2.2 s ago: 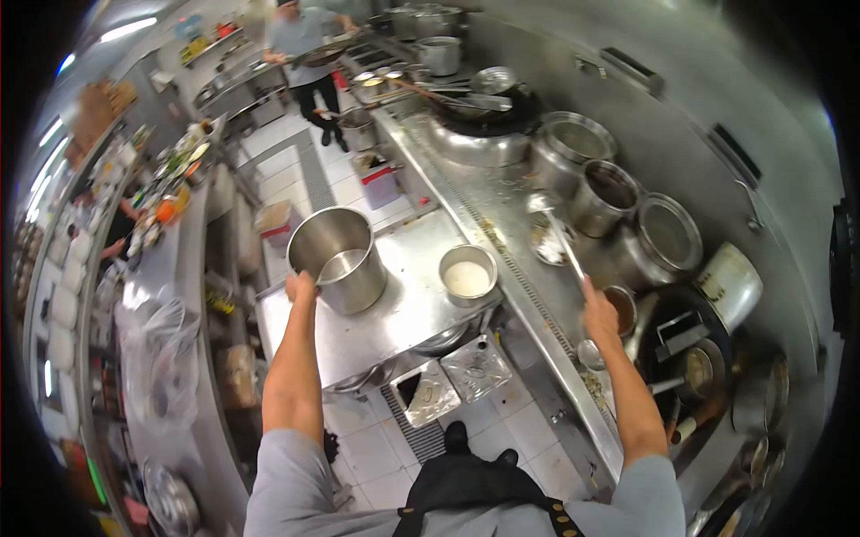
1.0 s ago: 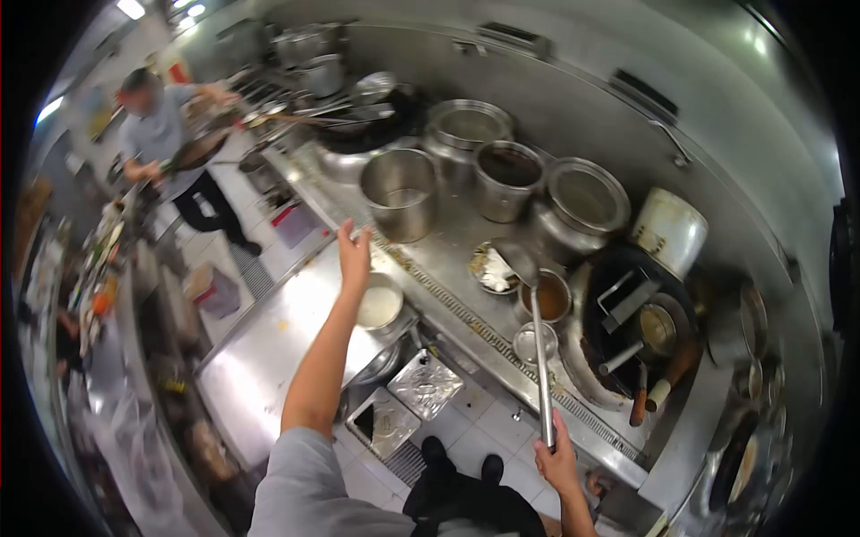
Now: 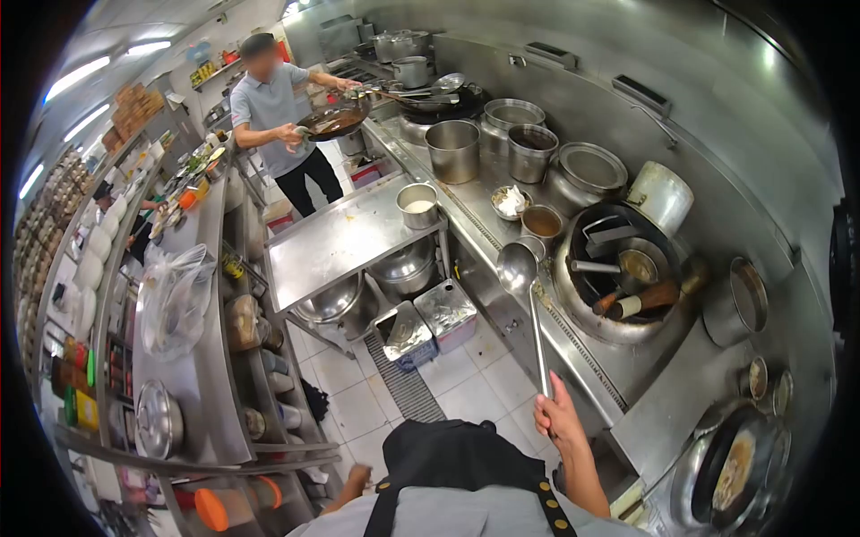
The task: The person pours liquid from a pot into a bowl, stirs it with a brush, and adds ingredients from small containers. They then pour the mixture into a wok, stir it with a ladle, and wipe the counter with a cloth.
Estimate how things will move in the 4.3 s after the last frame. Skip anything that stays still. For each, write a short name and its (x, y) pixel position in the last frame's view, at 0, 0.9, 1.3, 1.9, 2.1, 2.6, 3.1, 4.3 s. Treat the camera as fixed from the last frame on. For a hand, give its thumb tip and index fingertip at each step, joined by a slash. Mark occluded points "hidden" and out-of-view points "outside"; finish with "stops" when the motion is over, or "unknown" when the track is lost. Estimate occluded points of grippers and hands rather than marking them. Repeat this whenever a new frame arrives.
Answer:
long-handled steel ladle: (533, 311) outside outside hidden hidden hidden hidden outside
left hand: (373, 472)/(371, 462) (414, 498)/(409, 493) (469, 533)/(465, 530) outside/(618, 527) outside/(617, 531) outside outside outside
right hand: (539, 397)/(550, 370) outside unknown

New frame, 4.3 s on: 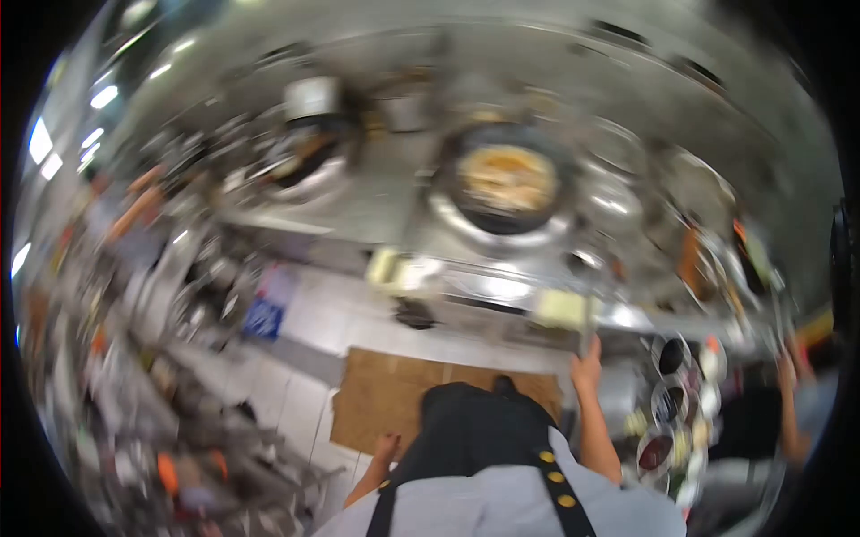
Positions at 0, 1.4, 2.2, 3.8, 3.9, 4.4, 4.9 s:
long-handled steel ladle: (589, 298) (553, 281) (556, 278) (466, 293) (551, 285) (568, 281) (571, 273)
left hand: (400, 431)/(399, 435) (405, 440)/(403, 444) (435, 475)/(435, 478) unknown
right hand: (576, 350)/(589, 332) (501, 316)/(497, 319) (503, 313)/(498, 316) (489, 315)/(497, 310) (508, 291)/(502, 300) (527, 298)/(520, 304) (537, 299)/(532, 304)

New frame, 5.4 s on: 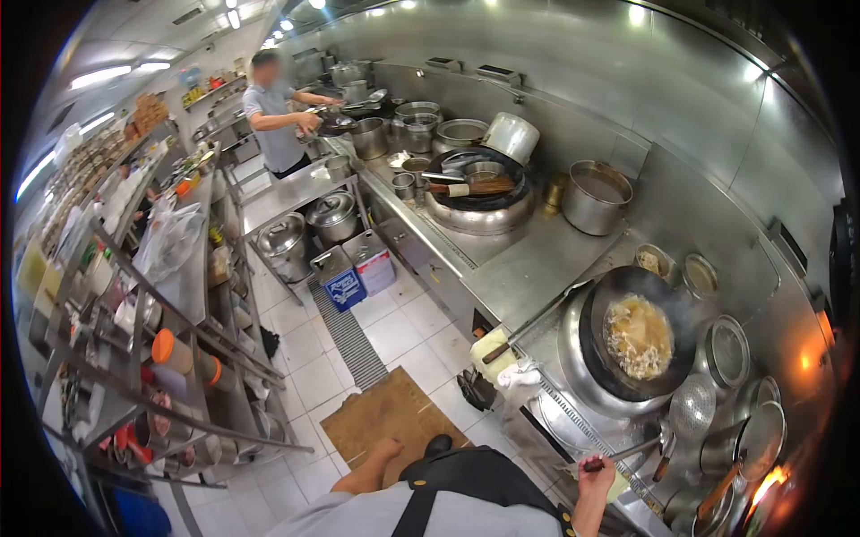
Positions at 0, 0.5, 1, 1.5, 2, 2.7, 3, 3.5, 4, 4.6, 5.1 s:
long-handled steel ladle: (640, 447) (641, 455) (678, 432) (717, 388) (725, 381) (680, 453) (632, 467) (610, 452) stops
left hand: (403, 442)/(401, 442) (413, 412)/(409, 413) (445, 413)/(447, 410) (407, 435)/(407, 431) (407, 460)/(406, 456) (496, 392)/(501, 383) (461, 423)/(466, 418) (367, 428)/(363, 419) (387, 536)/(386, 533) (403, 409)/(401, 409) (454, 439)/(450, 437)
right hand: (606, 452)/(601, 455) (599, 471)/(597, 474) (622, 472)/(624, 476) (707, 406)/(705, 412) (726, 390)/(724, 393) (638, 483)/(647, 485) (581, 493)/(592, 495) (559, 463)/(556, 458) (525, 478)/(525, 471) (524, 515)/(524, 513) outside

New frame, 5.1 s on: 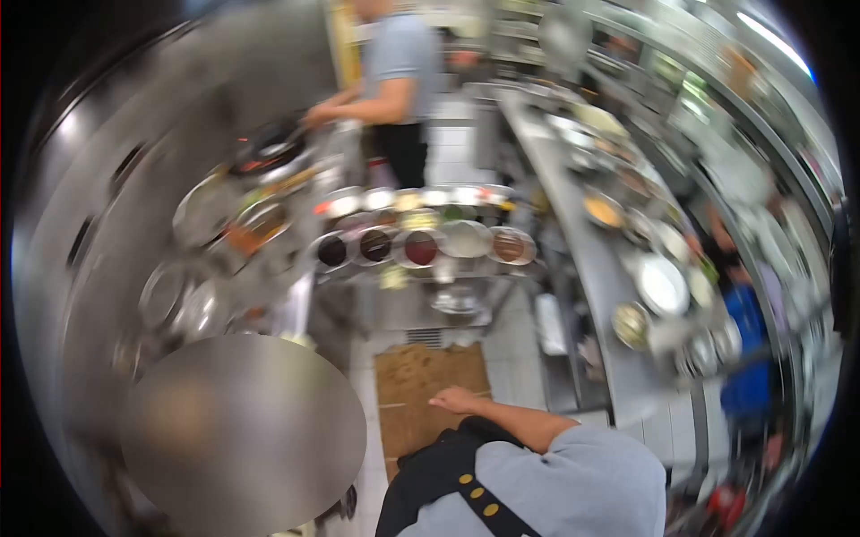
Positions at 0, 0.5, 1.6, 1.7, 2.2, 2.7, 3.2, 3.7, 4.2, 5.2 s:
long-handled steel ladle: (269, 381) (269, 381) (269, 381) (269, 381) (269, 381) (231, 324) (187, 313) (187, 322) (226, 293) (173, 290)
white cloth: (281, 503) (281, 503) (281, 503) (281, 503) (271, 493) (312, 508) (268, 493) (214, 467) (215, 451) (274, 486)
black wok with simmering food: (184, 417) (184, 417) (184, 417) (184, 417) (184, 417) (184, 417) (184, 417) (182, 415) (173, 412) (166, 400)
left hand: (376, 498)/(380, 499) (470, 437)/(468, 433) (373, 494)/(373, 491) (339, 499)/(343, 499) (275, 493)/(258, 496) (295, 515)/(288, 501) (246, 498)/(240, 486) (200, 465)/(204, 460) (201, 444)/(204, 443) (252, 492)/(247, 479)
right hand: (432, 400)/(439, 400) (708, 310)/(712, 295) (491, 408)/(477, 401) (470, 408)/(455, 403) (327, 404)/(317, 399) (263, 338)/(263, 343) (220, 324)/(218, 321) (221, 343)/(222, 338) (232, 299)/(225, 288) (171, 283)/(171, 287)

